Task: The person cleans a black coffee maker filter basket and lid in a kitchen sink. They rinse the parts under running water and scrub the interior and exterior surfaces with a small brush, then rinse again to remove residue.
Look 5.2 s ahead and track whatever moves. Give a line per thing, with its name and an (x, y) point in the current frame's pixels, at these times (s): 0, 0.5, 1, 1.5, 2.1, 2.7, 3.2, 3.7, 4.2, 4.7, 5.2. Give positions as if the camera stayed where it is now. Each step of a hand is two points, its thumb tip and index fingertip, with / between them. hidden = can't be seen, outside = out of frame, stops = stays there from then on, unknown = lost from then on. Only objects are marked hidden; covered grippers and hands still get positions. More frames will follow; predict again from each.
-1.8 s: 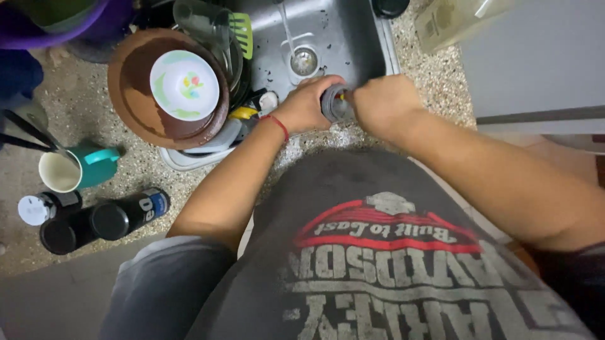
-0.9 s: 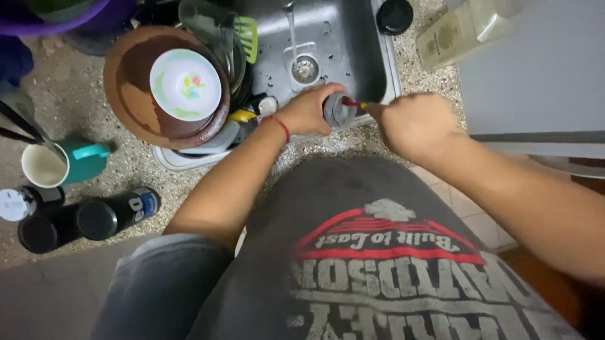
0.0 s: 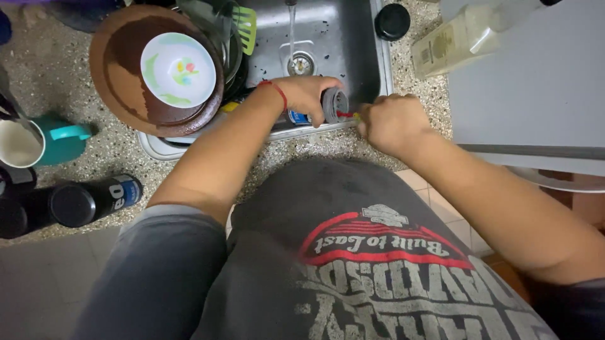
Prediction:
red and yellow toothbrush: (356, 115) (352, 103) (351, 92) (346, 92) (348, 90) (344, 105) (361, 109) (358, 114) (353, 122) (350, 122) (346, 114)
left hand: (319, 129)/(344, 87) (321, 129)/(343, 88) (317, 127)/(342, 90) (318, 131)/(342, 92) (317, 126)/(341, 91) (320, 129)/(342, 91) (316, 127)/(344, 95) (321, 138)/(337, 94) (321, 139)/(343, 97) stops
right hand: (369, 122)/(371, 120) (369, 111)/(369, 117) (366, 99)/(365, 95) (364, 95)/(362, 98) (367, 103)/(368, 104) (362, 114)/(365, 122) (376, 118)/(372, 111) (383, 132)/(370, 123) (364, 133)/(371, 143) (362, 125)/(373, 136) (353, 119)/(358, 129)

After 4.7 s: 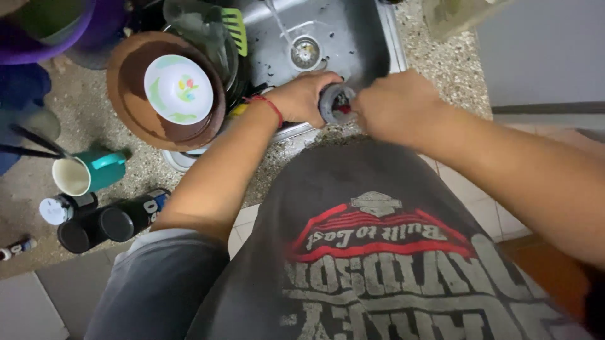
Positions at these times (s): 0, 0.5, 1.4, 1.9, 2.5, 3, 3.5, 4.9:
black cylindrical container with gray rim: (332, 103) (330, 99) (333, 100) (337, 99) (338, 97) (336, 94) (325, 81) (292, 65)
red and yellow toothbrush: (351, 110) (344, 103) (347, 102) (359, 103) (355, 100) (359, 94) (351, 73) (385, 93)
left hand: (322, 126)/(344, 83) (322, 126)/(346, 82) (321, 124)/(345, 81) (323, 125)/(344, 80) (323, 124)/(345, 81) (325, 123)/(344, 80) (321, 108)/(329, 70) (307, 80)/(279, 62)
right hand: (364, 112)/(380, 121) (351, 107)/(362, 116) (365, 110)/(372, 119) (381, 110)/(393, 119) (378, 105)/(388, 114) (377, 104)/(378, 106) (384, 89)/(362, 80) (397, 106)/(389, 92)

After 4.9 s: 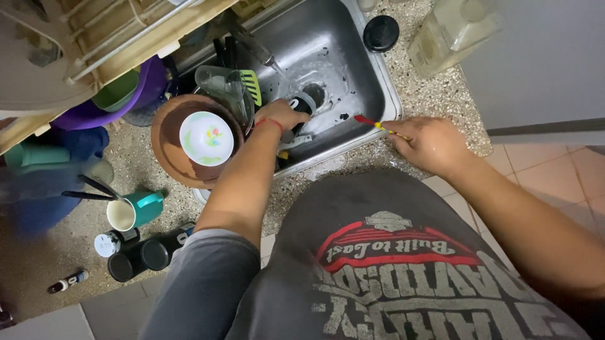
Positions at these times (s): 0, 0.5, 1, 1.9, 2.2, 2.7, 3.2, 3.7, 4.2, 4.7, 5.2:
black cylindrical container with gray rim: (299, 109) (311, 124) (291, 94) (315, 137) (319, 139) (325, 139) (331, 138) (335, 141) (340, 140) stops
red and yellow toothbrush: (380, 127) (374, 117) (368, 128) (365, 133) (340, 147) (336, 142) (343, 138) (345, 147) (358, 157) (358, 136) (354, 154)
left hand: (311, 120)/(288, 107) (318, 132)/(308, 108) (307, 107)/(281, 85) (301, 159)/(315, 119) (315, 168)/(327, 121) (318, 162)/(340, 123) (321, 162)/(347, 127) (323, 161)/(348, 127) stops
right hand: (392, 137)/(384, 125) (392, 130)/(382, 114) (391, 140)/(376, 127) (388, 142)/(373, 134) (361, 156)/(354, 152) (354, 149)/(362, 156) (358, 148)/(368, 159) (357, 153)/(362, 161) (369, 162)/(369, 164) (372, 147)/(367, 148) (358, 156)/(353, 156)

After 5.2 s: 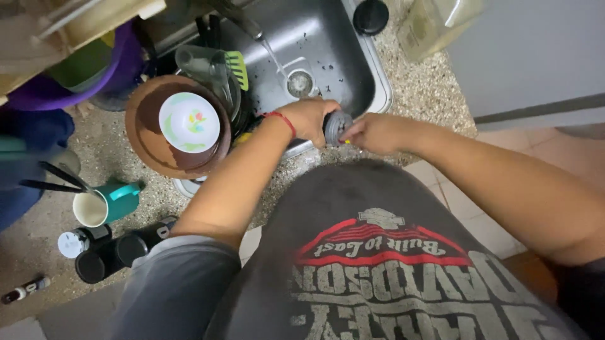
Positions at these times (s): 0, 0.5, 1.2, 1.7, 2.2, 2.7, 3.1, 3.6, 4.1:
black cylindrical container with gray rim: (333, 127) (328, 126) (330, 126) (319, 130) (326, 132) stops
red and yellow toothbrush: (347, 141) (345, 126) (347, 126) (334, 132) (338, 132) (336, 138) (336, 135) (337, 131) (334, 130)
left hand: (318, 149)/(339, 115) (316, 149)/(330, 125) (313, 148)/(337, 110) stops
right hand: (352, 142)/(345, 144) (362, 145)/(342, 136) (359, 141)/(364, 134) (352, 147)/(357, 150) (354, 140)/(361, 149) (339, 137)/(349, 148) (347, 140)/(353, 151) (356, 142)/(361, 151) (351, 138)/(358, 147)

